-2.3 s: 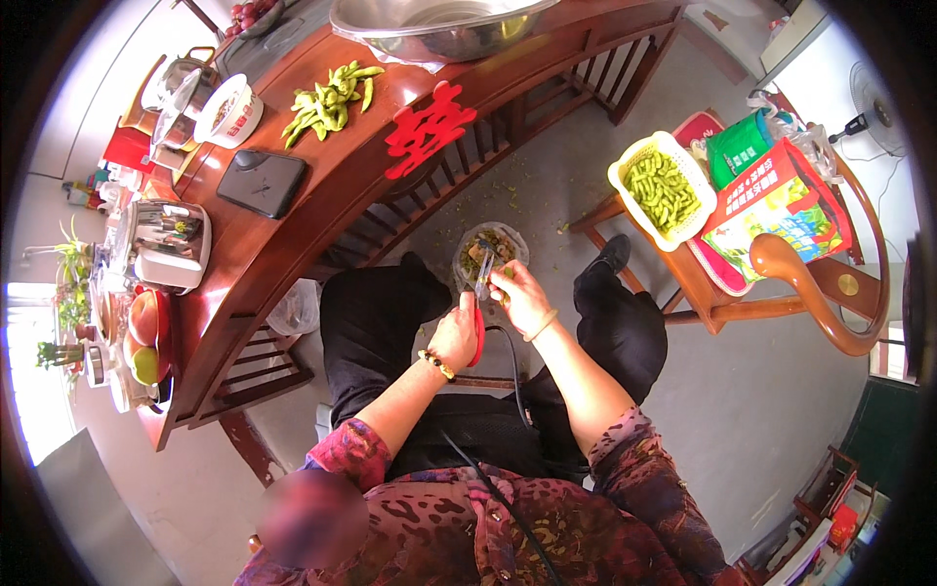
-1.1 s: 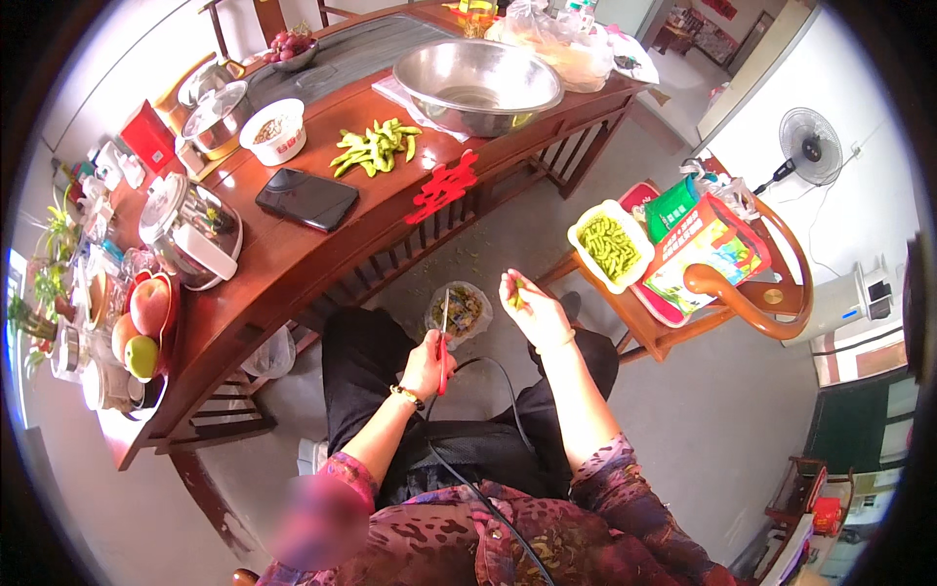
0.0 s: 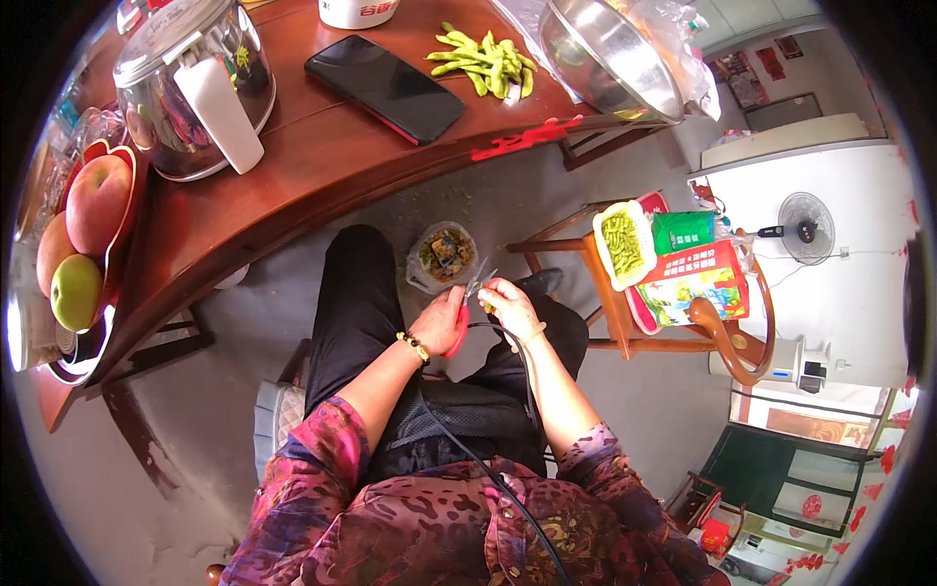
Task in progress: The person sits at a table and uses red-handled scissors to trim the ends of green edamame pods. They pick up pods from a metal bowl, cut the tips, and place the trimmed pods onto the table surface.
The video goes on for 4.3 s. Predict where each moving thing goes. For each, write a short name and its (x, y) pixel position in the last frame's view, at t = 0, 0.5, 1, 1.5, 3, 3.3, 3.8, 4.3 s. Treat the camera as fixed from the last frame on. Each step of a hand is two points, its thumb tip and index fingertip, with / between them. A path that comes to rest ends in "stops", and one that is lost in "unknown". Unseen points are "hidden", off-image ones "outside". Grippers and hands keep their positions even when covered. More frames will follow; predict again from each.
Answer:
red-handled scissors: (464, 305) (461, 305) (459, 301) (459, 304) (450, 301) (441, 301) (446, 297) (459, 308)
green edamame pod: (485, 300) (486, 296) (478, 273) (466, 278) hidden hidden hidden hidden
green edamame pod: hidden hidden hidden hidden (508, 284) (521, 283) (554, 273) (480, 297)
right hand: (482, 290)/(480, 291) (480, 286)/(481, 284) (493, 273)/(494, 270) (480, 280)/(484, 279) (513, 283)/(510, 272) (532, 286)/(529, 283) (567, 263)/(556, 250) (485, 290)/(484, 291)

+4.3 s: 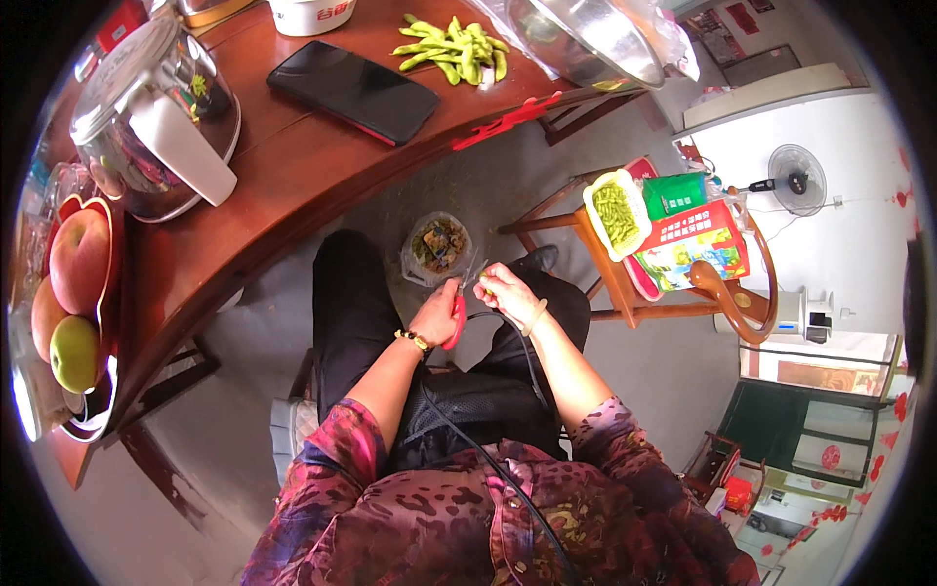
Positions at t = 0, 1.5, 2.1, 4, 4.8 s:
green edamame pod: (480, 286) (474, 267) (470, 276) hidden hidden
green edamame pod: hidden hidden hidden (523, 100) (475, 289)
right hand: (484, 278)/(483, 279) (488, 269)/(485, 271) (481, 275)/(480, 276) (521, 105)/(525, 107) (477, 282)/(474, 275)

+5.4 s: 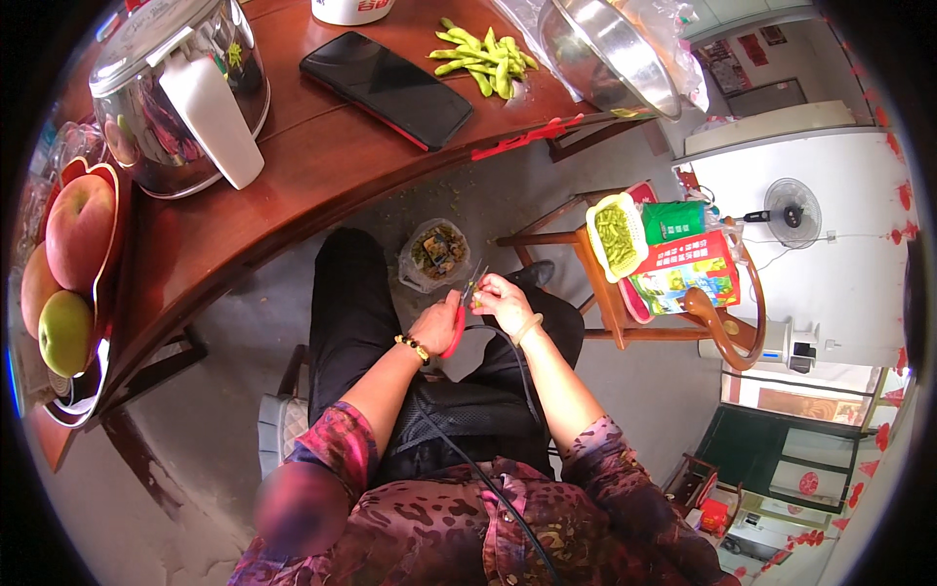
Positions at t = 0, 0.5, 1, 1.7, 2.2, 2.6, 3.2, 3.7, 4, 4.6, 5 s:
green edamame pod: (477, 297) (482, 299) (475, 272) (466, 281) (481, 280) hidden hidden hidden hidden hidden hidden
green edamame pod: hidden hidden hidden hidden hidden hidden hidden (548, 117) (493, 268) (474, 288) (473, 291)
right hand: (476, 293)/(475, 288) (479, 295)/(479, 289) (491, 276)/(493, 274) (480, 283)/(484, 281) (480, 281)/(487, 276) (610, 241)/(600, 239) (506, 85)/(520, 80) (557, 116)/(550, 113) (501, 264)/(494, 260) (480, 283)/(475, 282) (476, 287)/(472, 287)

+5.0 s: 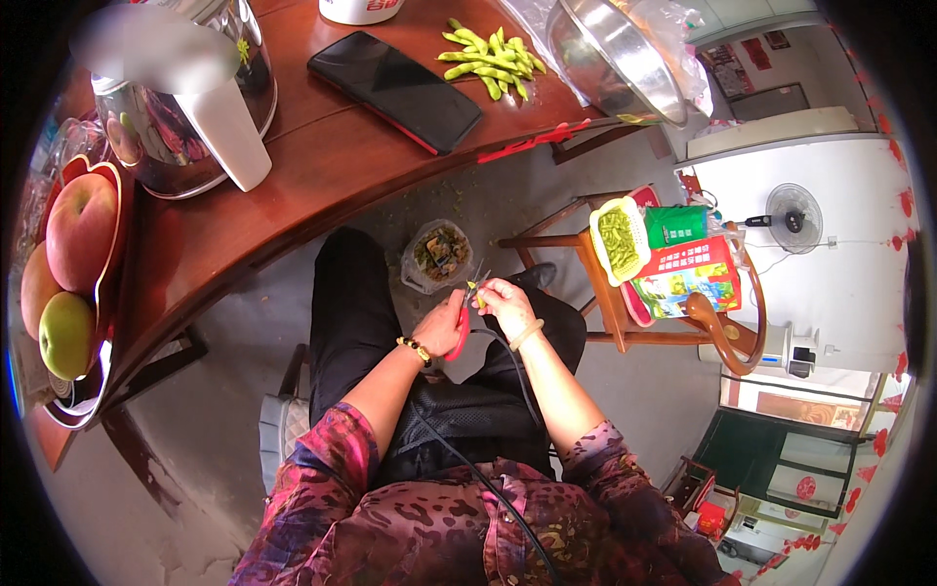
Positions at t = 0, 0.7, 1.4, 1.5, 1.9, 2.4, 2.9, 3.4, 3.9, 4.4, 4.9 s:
red-handled scissors: (464, 309) (461, 309) (461, 308) (462, 308) (460, 310) (451, 305) (445, 305) (453, 300) (466, 304) stops
green edamame pod: hidden hidden hidden hidden hidden hidden hidden (558, 77) (493, 285) (483, 292) (486, 274)
left hand: (464, 323)/(462, 296) (462, 322)/(460, 300) (462, 319)/(458, 291) (461, 321)/(458, 292) (457, 321)/(454, 301) (454, 317)/(451, 298) (449, 313)/(441, 299) (457, 309)/(447, 296) (465, 320)/(465, 290) (461, 318)/(460, 300) (462, 316)/(458, 289)
right hand: (480, 289)/(476, 289) (484, 282)/(480, 278) (486, 284)/(484, 279) (486, 285)/(484, 280) (485, 285)/(485, 278) (587, 256)/(584, 253) (560, 110)/(558, 94) (555, 83)/(560, 66) (496, 282)/(492, 275) (479, 294)/(478, 288) (495, 270)/(494, 267)

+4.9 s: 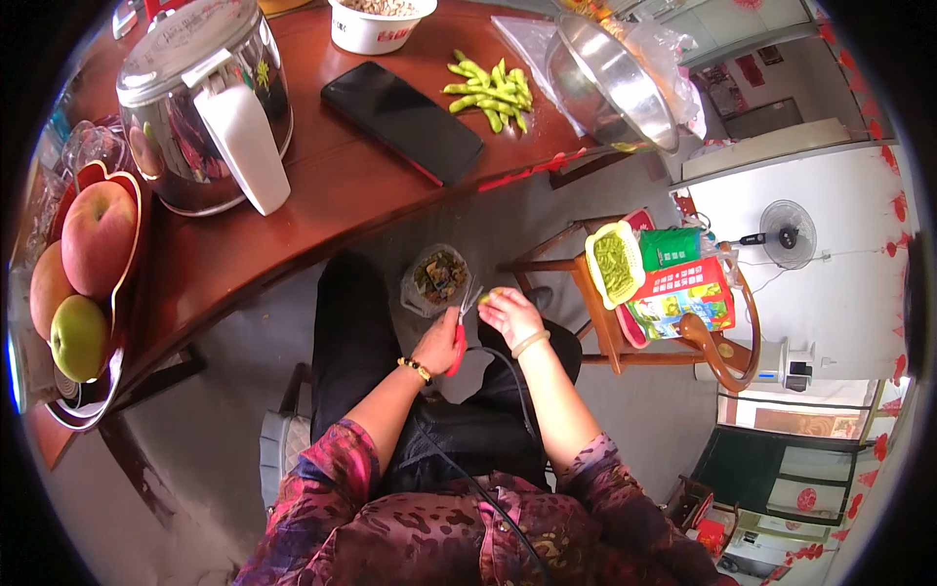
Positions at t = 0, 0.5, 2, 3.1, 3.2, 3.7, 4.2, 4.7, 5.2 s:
green edamame pod: hidden hidden hidden (511, 265) (496, 294) (471, 315) (471, 316) (479, 311) (469, 309)
right hand: (494, 295)/(492, 292) (485, 306)/(483, 304) (567, 199)/(566, 186) (512, 270)/(513, 262) (497, 296)/(497, 290) (478, 316)/(478, 311) (475, 317)/(477, 313) (478, 307)/(479, 301) (482, 306)/(482, 301)

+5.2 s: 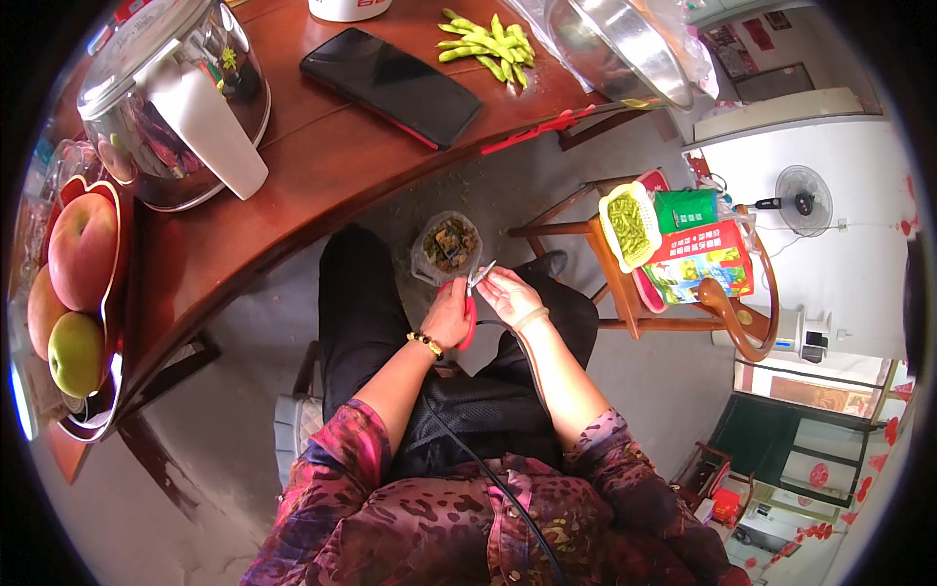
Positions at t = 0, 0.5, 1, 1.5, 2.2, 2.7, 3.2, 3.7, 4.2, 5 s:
green edamame pod: hidden hidden hidden hidden (529, 259) (487, 294) (492, 283) (491, 265) (480, 275) (496, 276)
right hand: (494, 273)/(493, 267) (490, 272)/(493, 268) (638, 238)/(628, 233) (500, 59)/(502, 44) (535, 255)/(528, 250) (491, 283)/(486, 280) (490, 280)/(487, 277) (501, 265)/(502, 269) (493, 273)/(495, 277) (498, 274)/(500, 275)

